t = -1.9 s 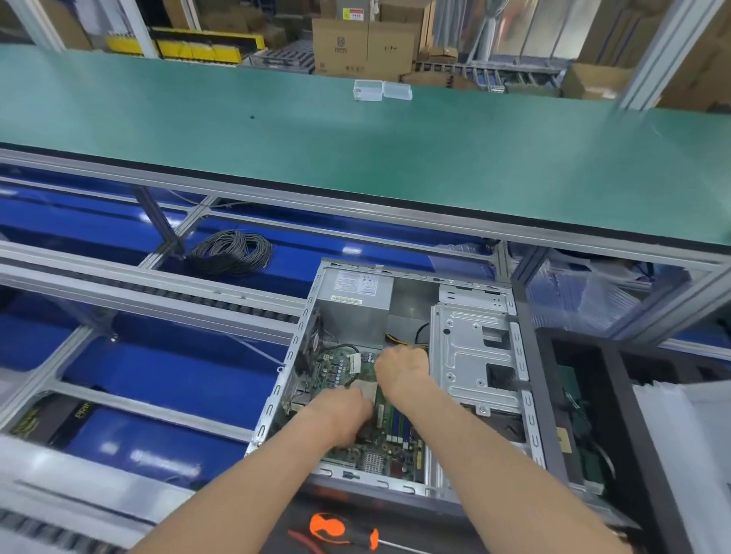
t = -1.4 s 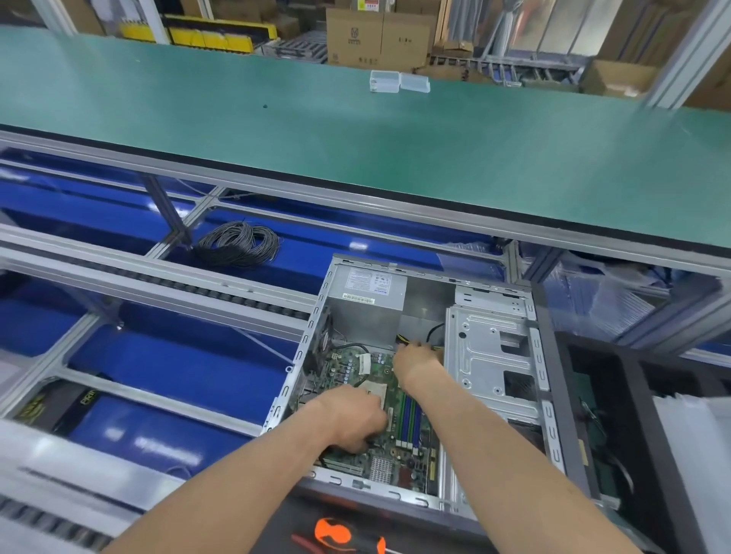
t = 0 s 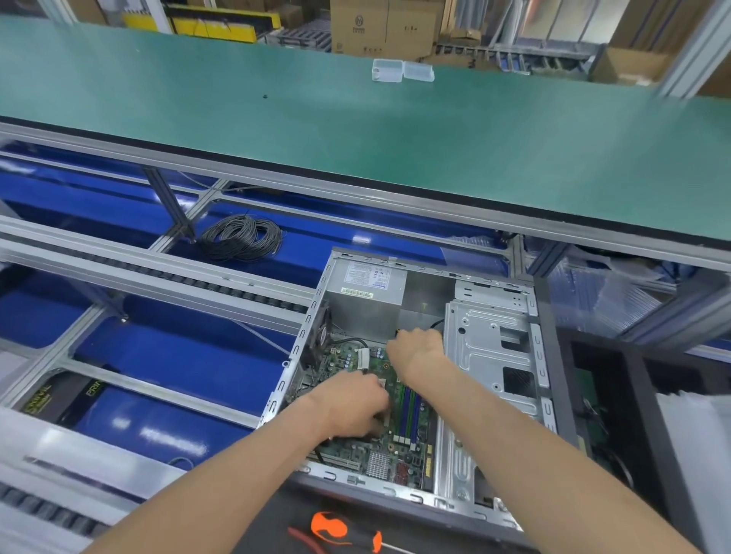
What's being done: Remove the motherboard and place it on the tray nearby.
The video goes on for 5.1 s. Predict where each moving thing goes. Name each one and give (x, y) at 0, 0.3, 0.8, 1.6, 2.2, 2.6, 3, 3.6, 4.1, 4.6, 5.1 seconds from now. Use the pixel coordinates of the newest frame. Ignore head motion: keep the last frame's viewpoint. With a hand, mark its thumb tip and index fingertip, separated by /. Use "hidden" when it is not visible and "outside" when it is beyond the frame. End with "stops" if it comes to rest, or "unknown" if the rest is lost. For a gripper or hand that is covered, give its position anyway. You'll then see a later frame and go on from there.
open metal computer case: (419, 377) (419, 377) (406, 380) (409, 365) (410, 347) (410, 360) (421, 365) (415, 359) stops
green motherboard: (371, 417) (453, 399) (453, 399) (453, 399) (453, 399) (453, 399) (453, 399) (453, 399) (446, 397) stops
left hand: (381, 419)/(372, 410) (409, 330)/(405, 315) (408, 323)/(404, 254) (387, 306)/(355, 249) (380, 296)/(323, 263) (370, 312)/(304, 297) (367, 345)/(291, 308) (409, 366)/(406, 339) (406, 379)/(402, 338) (410, 376)/(399, 335) (418, 382)/(410, 340)
right hand: (408, 360)/(400, 350) (418, 345)/(432, 318) (428, 367)/(467, 316) (419, 328)/(431, 276) (459, 352)/(485, 299) (484, 359)/(491, 304) (496, 344)/(481, 297) (437, 383)/(434, 358) (463, 392)/(457, 348) (448, 385)/(463, 348) (447, 408)/(461, 400)

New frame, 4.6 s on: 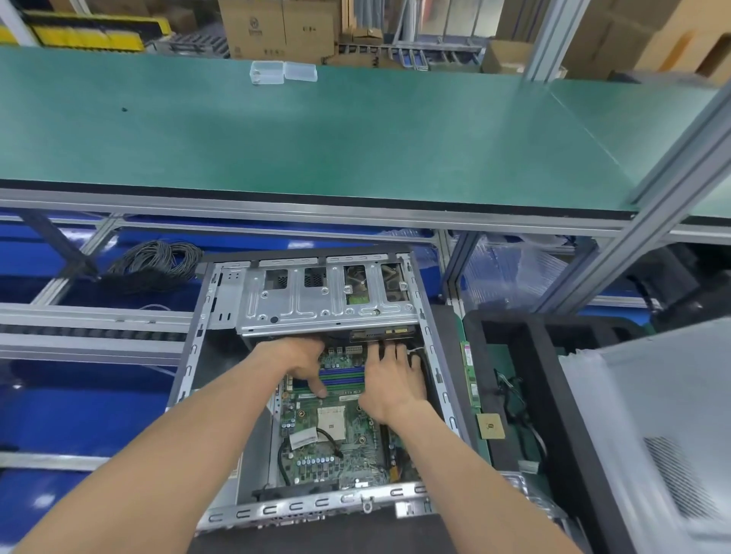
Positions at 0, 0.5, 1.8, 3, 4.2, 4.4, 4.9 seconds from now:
left hand: (327, 392)/(315, 349) (336, 397)/(327, 352) (379, 350)/(355, 367) (369, 347)/(368, 348) (316, 384)/(301, 356) (312, 383)/(303, 354) (312, 377)/(299, 369)
right hand: (363, 394)/(376, 352) (365, 419)/(380, 406) (369, 416)/(405, 366) (383, 407)/(389, 374) (370, 395)/(394, 357) (373, 389)/(395, 361) (374, 402)/(390, 361)

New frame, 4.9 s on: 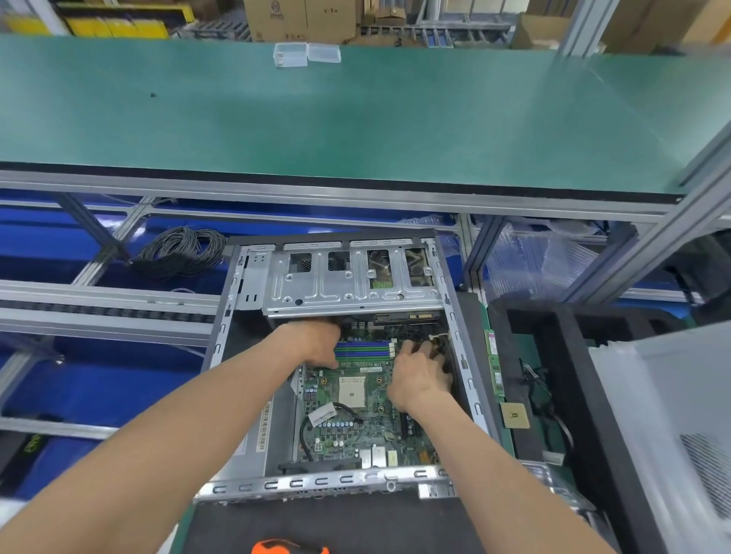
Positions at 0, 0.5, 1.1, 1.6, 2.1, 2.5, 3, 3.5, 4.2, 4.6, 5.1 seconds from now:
green motherboard: (368, 392) (368, 389) (367, 385) (368, 382) (367, 382) (367, 380) (365, 376) (361, 366) (362, 365) (361, 362) (349, 351)
left hand: (334, 360)/(322, 352) (344, 417)/(349, 410) (368, 462)/(359, 422) (359, 440)/(349, 423) (368, 448)/(353, 425) (358, 450)/(350, 426) (332, 388)/(313, 415) (301, 426)/(301, 402) (314, 403)/(325, 355) (310, 381)/(344, 352) (284, 354)/(328, 339)
right hand: (396, 386)/(412, 347) (389, 380)/(416, 341) (386, 372)/(414, 349) (388, 363)/(412, 346) (390, 402)/(379, 401) (380, 454)/(383, 423) (391, 409)/(379, 390) (377, 399)/(374, 388) (366, 384)/(371, 364) (367, 399)/(375, 363) (402, 377)/(386, 354)

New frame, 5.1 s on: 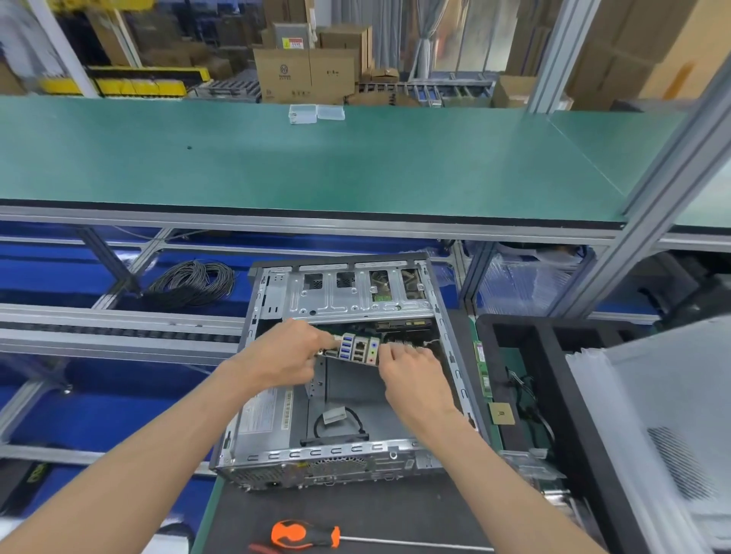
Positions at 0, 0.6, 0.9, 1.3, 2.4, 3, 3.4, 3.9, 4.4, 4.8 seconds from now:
green motherboard: (356, 348) (354, 333) (354, 324) (389, 313) (678, 339) (646, 366) (612, 395) (583, 395) (584, 398) (581, 401)
left hand: (304, 350)/(339, 340) (296, 331)/(338, 314) (301, 312)/(336, 303) (356, 292)/(356, 208) (660, 359)/(652, 358) (684, 454)/(682, 398) (684, 477)/(652, 419) (624, 460)/(610, 416) (631, 465)/(614, 418) (629, 468)/(612, 420)
right hand: (401, 369)/(387, 351) (407, 356)/(392, 350) (412, 350)/(409, 347) (490, 335)/(512, 345) outside (716, 329)/(708, 325) (636, 358)/(641, 352) (604, 364)/(609, 355) (615, 377)/(630, 354) (615, 383)/(629, 354)

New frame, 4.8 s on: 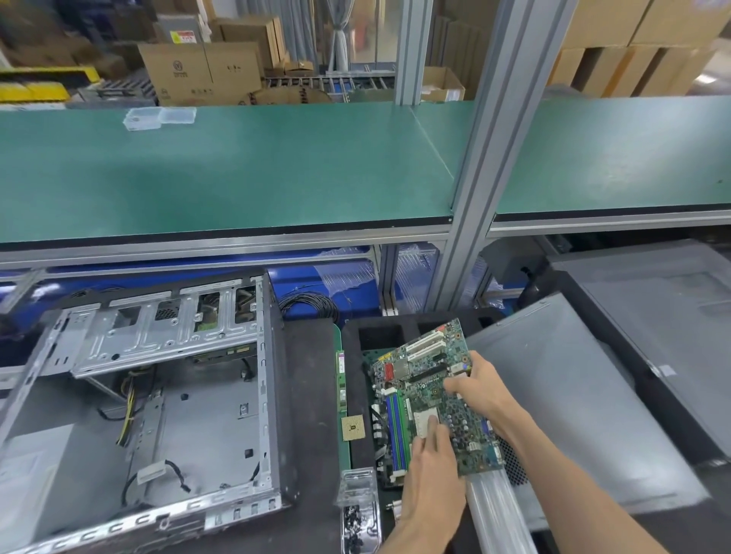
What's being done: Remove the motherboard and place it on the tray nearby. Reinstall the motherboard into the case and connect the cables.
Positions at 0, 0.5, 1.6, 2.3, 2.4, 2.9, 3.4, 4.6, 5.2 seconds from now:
open metal computer case: (148, 417) (148, 417) (148, 417) (148, 417) (148, 417) (163, 422) (167, 419) (194, 416) (186, 421)
left hand: (456, 470)/(445, 421) (465, 473)/(446, 427) (457, 445)/(439, 411) (281, 409)/(288, 384) (240, 405)/(252, 382) (79, 420)/(93, 402) (22, 421)/(17, 412) (60, 406)/(50, 383) (84, 424)/(86, 404)
right hand: (445, 384)/(466, 348) (449, 386)/(467, 361) (432, 371)/(453, 330) (282, 341)/(286, 325) (253, 355)/(267, 330) (263, 420)/(274, 377) (266, 404)/(270, 396) (290, 430)/(303, 401) (260, 436)/(277, 381)

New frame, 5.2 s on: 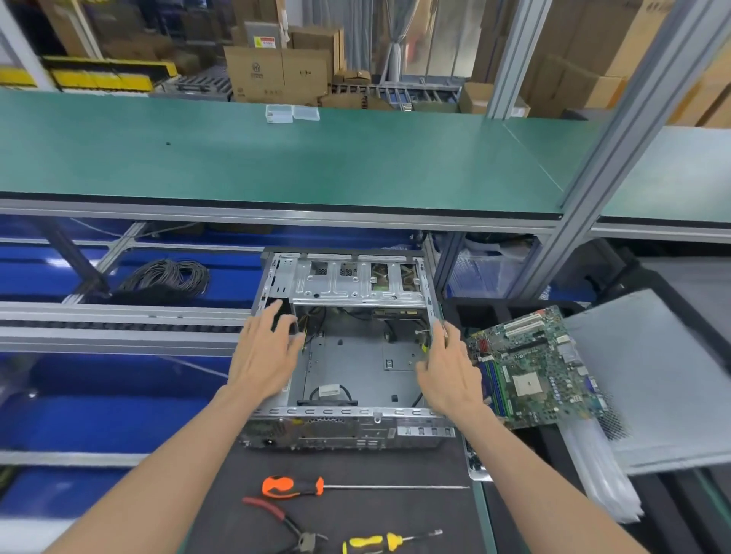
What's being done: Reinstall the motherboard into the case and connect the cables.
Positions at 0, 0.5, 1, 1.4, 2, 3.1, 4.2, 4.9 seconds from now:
long orange-handled screwdriver: (326, 487) (326, 487) (326, 487) (326, 487) (326, 487) (336, 479) (403, 535) outside
red-handled cutting pliers: (289, 531) (289, 531) (289, 531) (285, 532) (288, 499) (382, 519) (380, 485) outside
short yellow-and-black screwdriver: (388, 541) (388, 541) (388, 541) (375, 547) (373, 522) (405, 520) (408, 488) outside
left hand: (298, 333)/(290, 322) (324, 380)/(325, 361) (330, 459)/(329, 415) outside/(286, 543) (281, 521)/(278, 522) (328, 484)/(329, 477) (366, 539)/(381, 531) outside
right hand: (423, 359)/(435, 321) (411, 392)/(409, 377) (422, 473)/(419, 439) outside/(363, 521) (367, 532)/(365, 519) (406, 522)/(404, 528) (400, 496)/(387, 510) outside

